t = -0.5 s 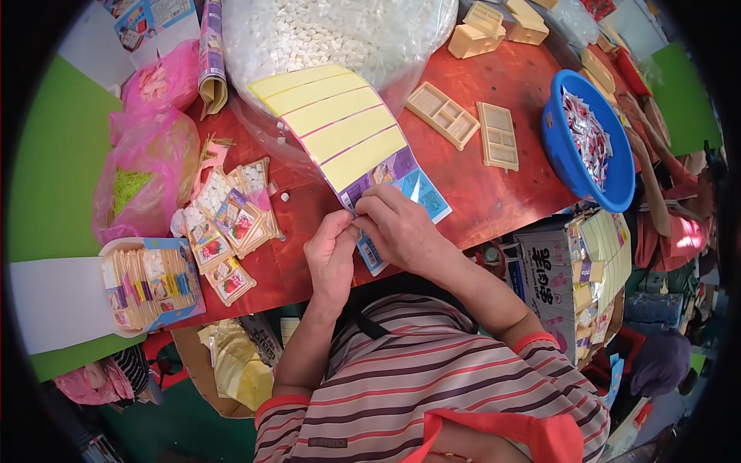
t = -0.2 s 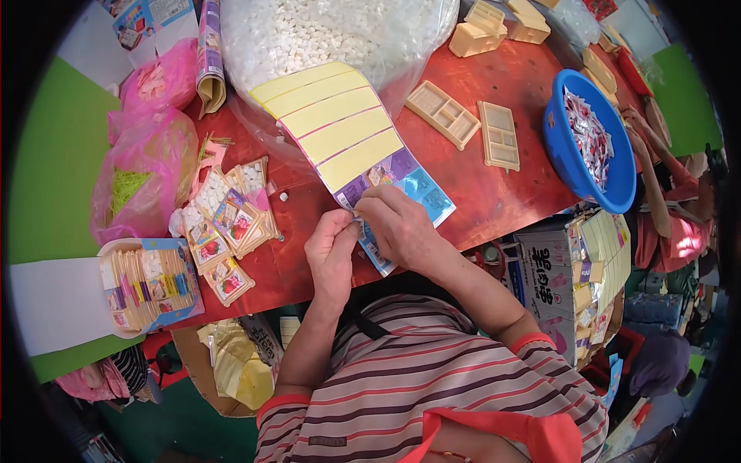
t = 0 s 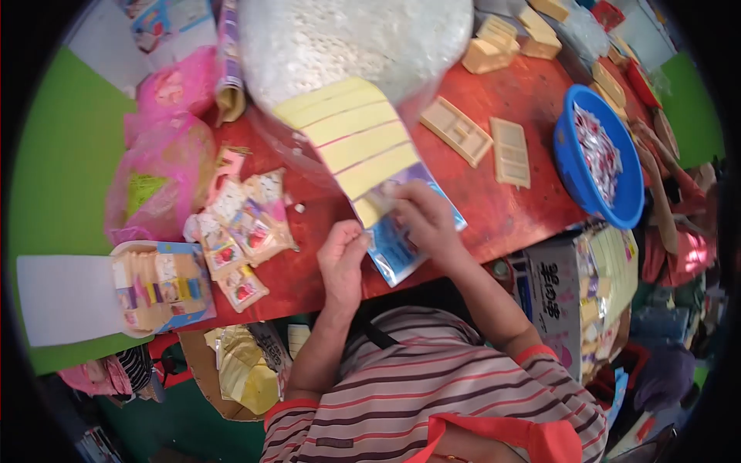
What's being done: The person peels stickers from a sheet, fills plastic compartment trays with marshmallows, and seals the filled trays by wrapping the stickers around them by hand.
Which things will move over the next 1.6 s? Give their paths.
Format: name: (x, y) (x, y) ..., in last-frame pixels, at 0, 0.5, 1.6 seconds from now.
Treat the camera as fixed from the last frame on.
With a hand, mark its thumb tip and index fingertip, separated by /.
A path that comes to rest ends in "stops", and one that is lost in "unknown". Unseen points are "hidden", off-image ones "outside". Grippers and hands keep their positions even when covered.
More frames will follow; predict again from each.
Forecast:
yellow backing sheet with blue stickers: (369, 162) (330, 152) (370, 177)
purple sticker strip: (399, 185) (558, 178) (556, 250)
left hand: (363, 236)/(364, 229) (290, 205)/(289, 202) (340, 228)/(337, 215)
right hand: (401, 204)/(393, 199) (599, 187)/(596, 164) (559, 258)/(554, 253)

